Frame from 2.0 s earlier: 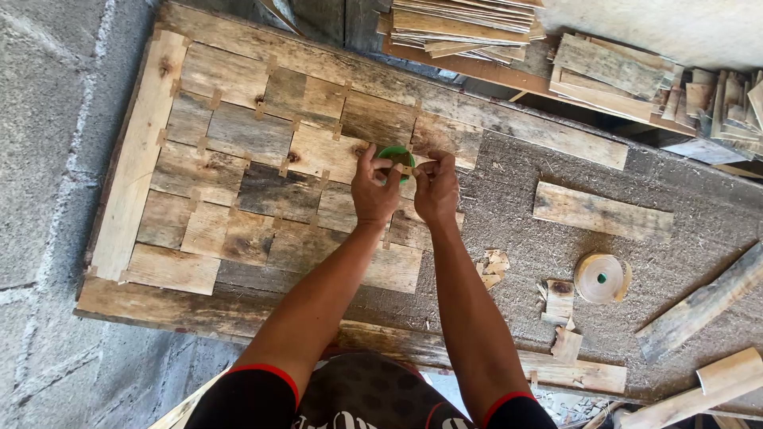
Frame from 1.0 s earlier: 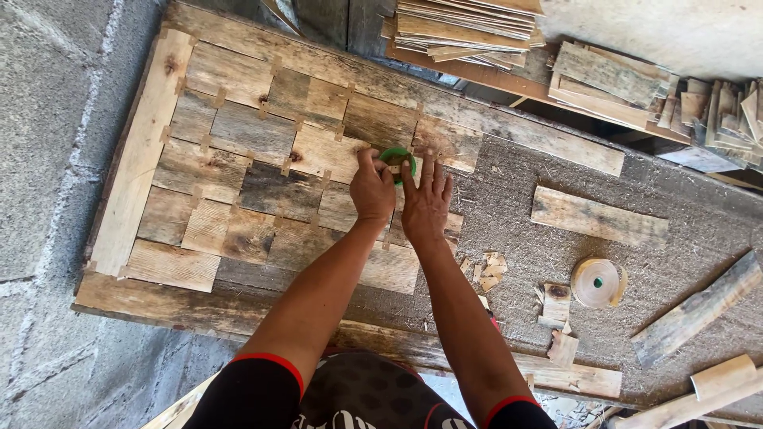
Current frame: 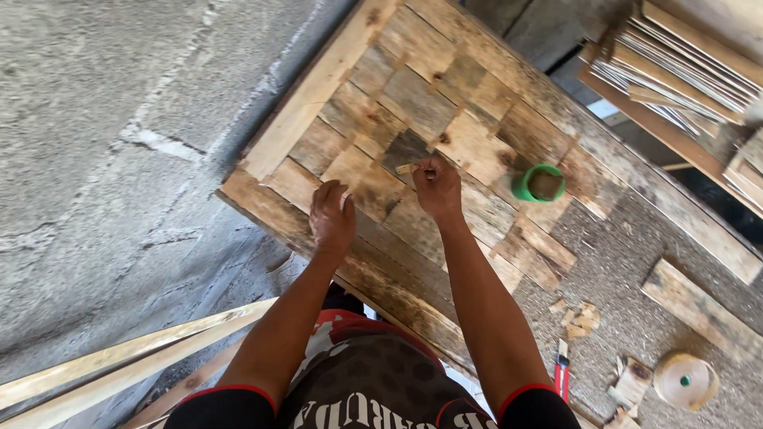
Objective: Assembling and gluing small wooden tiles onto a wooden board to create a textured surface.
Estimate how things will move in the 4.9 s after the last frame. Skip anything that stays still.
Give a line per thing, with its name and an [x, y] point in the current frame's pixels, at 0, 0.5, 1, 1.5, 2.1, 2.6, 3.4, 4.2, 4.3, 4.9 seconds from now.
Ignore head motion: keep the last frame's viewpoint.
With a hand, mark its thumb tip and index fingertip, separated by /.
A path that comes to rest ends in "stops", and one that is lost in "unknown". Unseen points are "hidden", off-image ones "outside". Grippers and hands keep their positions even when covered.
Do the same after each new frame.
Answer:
small brown paper tape strip: [407, 168] [316, 157] [300, 161] [304, 163] [299, 159] [292, 163] hidden [282, 156] stops
left hand: [350, 198]/[345, 187] [304, 191]/[285, 166] [301, 190]/[283, 165] [300, 189]/[290, 165] [299, 188]/[289, 164] [301, 191]/[280, 162] [306, 191]/[287, 161] [406, 230]/[387, 195] [442, 252]/[425, 214] [525, 324]/[528, 292]
right hand: [416, 167]/[418, 167] [317, 150]/[314, 149] [296, 148]/[304, 148] [296, 147]/[305, 145] [286, 143]/[306, 132] [281, 149]/[303, 132] [387, 211]/[391, 208] [587, 349]/[582, 324] [585, 354]/[575, 324] [590, 351]/[596, 340]

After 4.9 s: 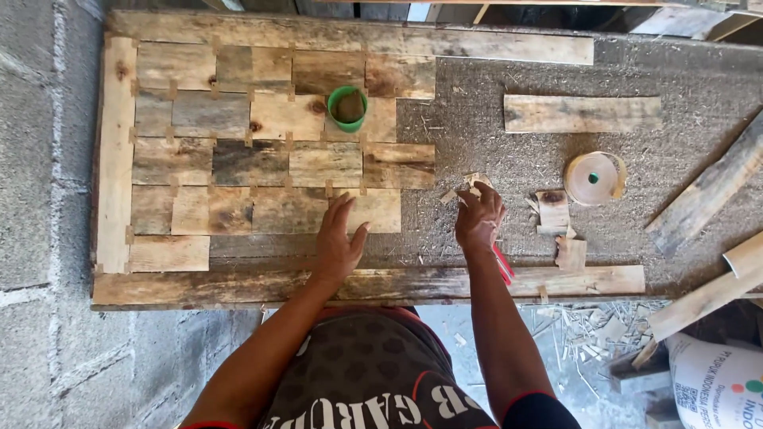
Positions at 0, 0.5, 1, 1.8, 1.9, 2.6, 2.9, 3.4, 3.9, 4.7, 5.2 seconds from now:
small brown paper tape strip: hidden hidden [438, 200] [372, 157] [363, 143] [339, 103] [336, 104] [349, 106] [339, 103] [332, 109] [285, 132]
left hand: [367, 224]/[351, 197] [381, 230]/[368, 202] [406, 210]/[409, 212] [365, 153]/[366, 153] [356, 142]/[356, 144] [328, 103]/[324, 99] [336, 101]/[309, 101] [336, 98]/[316, 108] [331, 100]/[309, 88] [326, 106]/[307, 92] [283, 135]/[262, 129]
right hand: [461, 206]/[458, 193] [456, 205]/[444, 197] [447, 194]/[444, 189] [372, 155]/[387, 121] [369, 138]/[388, 112] [346, 101]/[362, 87] [346, 101]/[362, 87] [358, 102]/[373, 92] [349, 95]/[360, 79] [341, 100]/[353, 93] [290, 123]/[297, 126]

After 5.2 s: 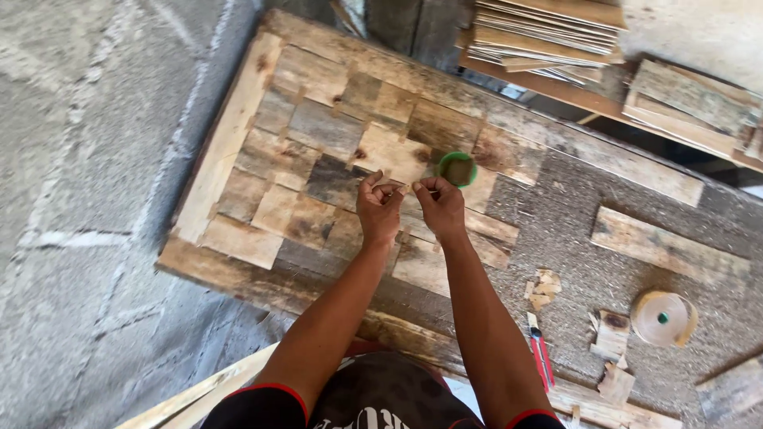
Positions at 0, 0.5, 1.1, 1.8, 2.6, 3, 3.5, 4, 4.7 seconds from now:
small brown paper tape strip: [405, 187] [325, 188] [242, 168] [241, 169] [241, 168] [233, 173] stops
left hand: [402, 190]/[382, 175] [276, 214]/[264, 205] [233, 200]/[210, 175] [230, 192]/[206, 167] [235, 191]/[207, 169] [212, 198]/[192, 164] [206, 201]/[189, 162] [251, 216]/[223, 201] [418, 311]/[410, 288]
right hand: [417, 185]/[420, 187] [316, 188]/[323, 188] [224, 157]/[230, 157] [222, 159]/[231, 157] [217, 148]/[230, 144] [212, 163]/[224, 143] [237, 143]/[238, 137] [381, 271]/[379, 272] [563, 327]/[554, 314]

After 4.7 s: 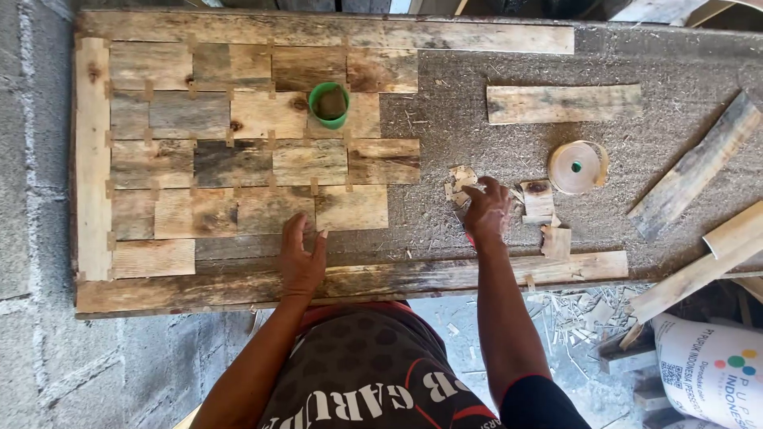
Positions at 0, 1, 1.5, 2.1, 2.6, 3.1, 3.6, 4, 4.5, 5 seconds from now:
small brown paper tape strip: hidden hidden [479, 196] [481, 189] [487, 185] [456, 169] [381, 138] [338, 116] [322, 106] [328, 109]
left hand: [322, 232]/[304, 213] [358, 234]/[345, 212] [379, 230]/[370, 206] [403, 214]/[395, 190] [428, 201]/[423, 180] [432, 185]/[431, 178] [376, 135]/[374, 136] [333, 112]/[331, 114] [309, 110]/[288, 97] [318, 102]/[294, 112]
right hand: [475, 197]/[464, 189] [475, 207]/[475, 199] [473, 213]/[468, 209] [493, 190]/[486, 187] [507, 190]/[506, 180] [467, 173]/[471, 161] [388, 134]/[386, 126] [344, 115]/[347, 118] [329, 105]/[335, 90] [330, 107]/[339, 90]

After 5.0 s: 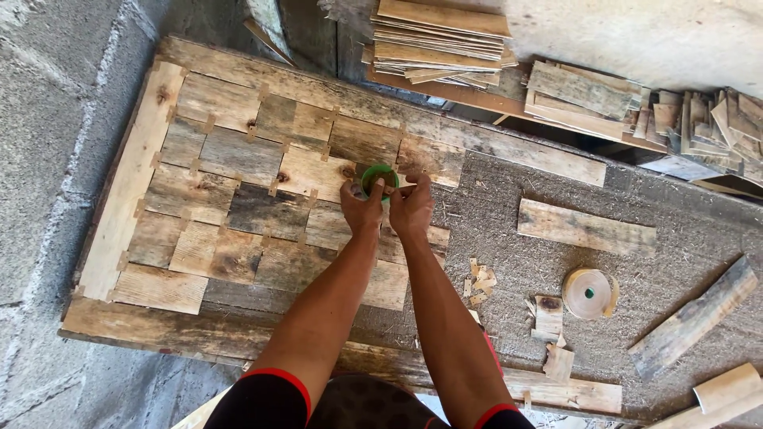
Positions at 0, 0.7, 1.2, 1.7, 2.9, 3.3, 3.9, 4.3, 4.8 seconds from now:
small brown paper tape strip: [390, 189] [392, 186] [386, 187] [382, 186] [236, 238] [182, 264] [184, 263] [184, 263] [178, 266]
left hand: [382, 179]/[353, 179] [381, 184]/[367, 169] [375, 185]/[358, 168] [371, 189]/[354, 172] [187, 294]/[174, 289] [193, 304]/[172, 289] [195, 302]/[170, 283] stops
right hand: [396, 192]/[409, 179] [405, 184]/[408, 170] [403, 183]/[413, 166] [396, 179]/[403, 178] [210, 251]/[218, 249] [160, 265]/[166, 259] [168, 259]/[178, 254] [166, 261]/[174, 255] [152, 266]/[168, 254]

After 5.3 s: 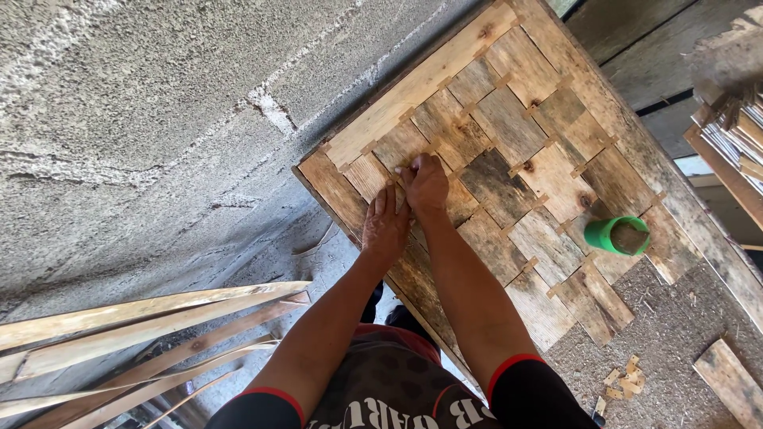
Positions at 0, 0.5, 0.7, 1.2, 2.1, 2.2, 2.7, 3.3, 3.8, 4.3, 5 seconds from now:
left hand: [413, 222]/[407, 187] [411, 224]/[406, 189] [410, 225]/[406, 194] [374, 216]/[366, 169] [380, 265]/[349, 262] [382, 269]/[349, 269] [373, 320]/[365, 306] [355, 376]/[341, 380] [353, 379]/[352, 379] [416, 389]/[401, 381] outside/[460, 427]
right hand: [397, 169]/[415, 167] [397, 172]/[415, 166] [406, 167]/[417, 166] [391, 180]/[415, 161] [479, 368]/[480, 363] [475, 399]/[477, 392] outside outside outside outside outside

